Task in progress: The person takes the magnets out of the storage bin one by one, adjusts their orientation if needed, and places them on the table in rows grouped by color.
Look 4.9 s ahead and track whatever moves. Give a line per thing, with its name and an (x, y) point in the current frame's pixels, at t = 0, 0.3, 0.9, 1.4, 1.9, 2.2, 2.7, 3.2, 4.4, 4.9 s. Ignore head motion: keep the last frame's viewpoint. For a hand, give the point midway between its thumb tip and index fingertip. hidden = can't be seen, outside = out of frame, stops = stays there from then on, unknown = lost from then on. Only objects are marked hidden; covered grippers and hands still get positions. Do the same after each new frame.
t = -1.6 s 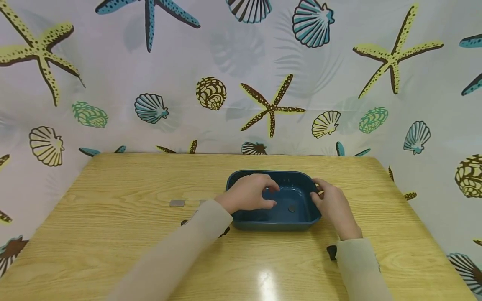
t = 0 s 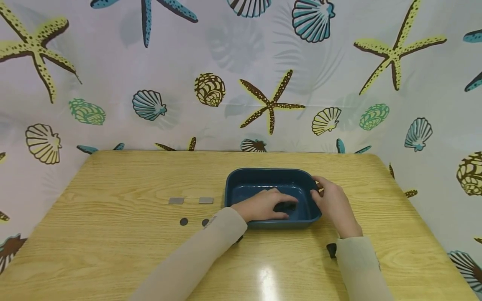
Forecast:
round black magnet: hidden hidden hidden hidden hidden hidden (284, 204) (280, 198) (238, 179) (215, 178)
left hand: (275, 204) (275, 205) (272, 202) (266, 203) (263, 203) (264, 204) (267, 200) (263, 195) (225, 178) (205, 179)

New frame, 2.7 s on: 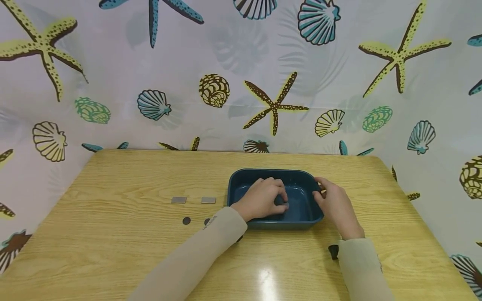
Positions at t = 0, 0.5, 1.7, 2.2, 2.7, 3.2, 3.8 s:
round black magnet: (287, 205) (282, 198) (242, 179) (219, 178) (200, 184) (182, 194) (165, 207)
left hand: (270, 200) (266, 196) (229, 178) (208, 178) (191, 183) (175, 192) (161, 204)

